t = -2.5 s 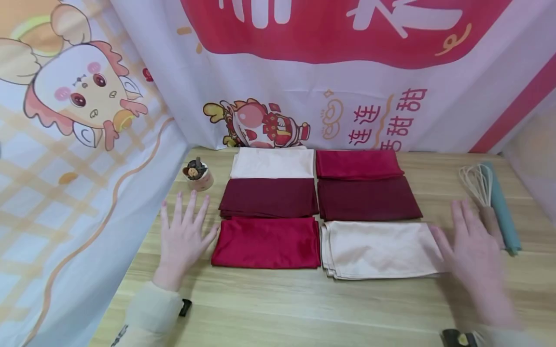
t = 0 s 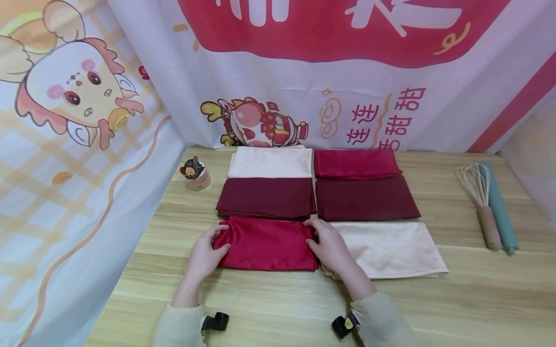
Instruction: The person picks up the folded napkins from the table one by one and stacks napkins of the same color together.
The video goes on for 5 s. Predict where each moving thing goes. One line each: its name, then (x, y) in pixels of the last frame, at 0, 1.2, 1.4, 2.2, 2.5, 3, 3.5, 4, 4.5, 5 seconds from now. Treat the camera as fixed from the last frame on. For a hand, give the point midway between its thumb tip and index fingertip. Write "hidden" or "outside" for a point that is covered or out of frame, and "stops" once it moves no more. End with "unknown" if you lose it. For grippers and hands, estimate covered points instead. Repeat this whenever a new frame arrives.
bright red satin napkin: (267, 244) (265, 235) (271, 227) (327, 181) (346, 170) (358, 160) (358, 160) (358, 163) stops
left hand: (225, 235) (226, 228) (232, 218) (285, 172) (301, 161) (313, 150) (315, 151) (318, 159) (326, 186) (320, 217)
right hand: (302, 231) (303, 221) (310, 212) (363, 165) (378, 154) (386, 139) (387, 139) (385, 152) (384, 183) (395, 216)

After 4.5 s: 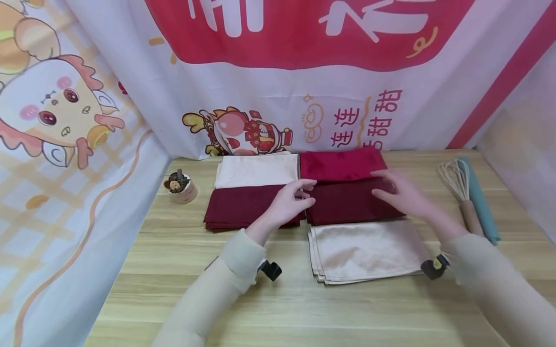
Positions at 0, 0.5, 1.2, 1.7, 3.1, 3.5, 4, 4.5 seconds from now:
cream satin napkin: (370, 252) (370, 252) (370, 252) (365, 256) (346, 257) (323, 239) (278, 197) (259, 166)
left hand: (311, 191) (307, 221) (311, 241) (315, 245) (302, 243) (275, 227) (234, 187) (221, 156)
right hand: (367, 184) (380, 216) (399, 229) (392, 237) (371, 238) (353, 221) (311, 180) (287, 155)

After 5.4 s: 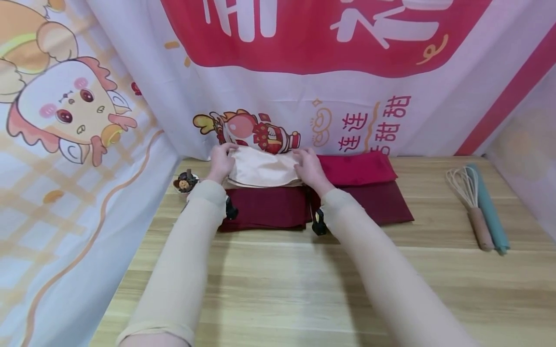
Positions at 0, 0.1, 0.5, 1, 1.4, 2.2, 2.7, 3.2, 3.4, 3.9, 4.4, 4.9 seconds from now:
dark maroon napkin: (263, 208) (263, 208) (263, 208) (263, 208) (263, 208) (263, 208) (263, 207) (264, 209) (264, 210) (262, 210) (267, 197) (324, 198)
left hand: (230, 153) (230, 152) (231, 152) (238, 172) (229, 191) (222, 206) (225, 206) (227, 207) (227, 208) (225, 203) (232, 192) (281, 193)
right hand: (290, 157) (291, 158) (290, 159) (290, 182) (293, 194) (294, 199) (293, 199) (292, 200) (291, 202) (293, 197) (308, 183) (354, 182)

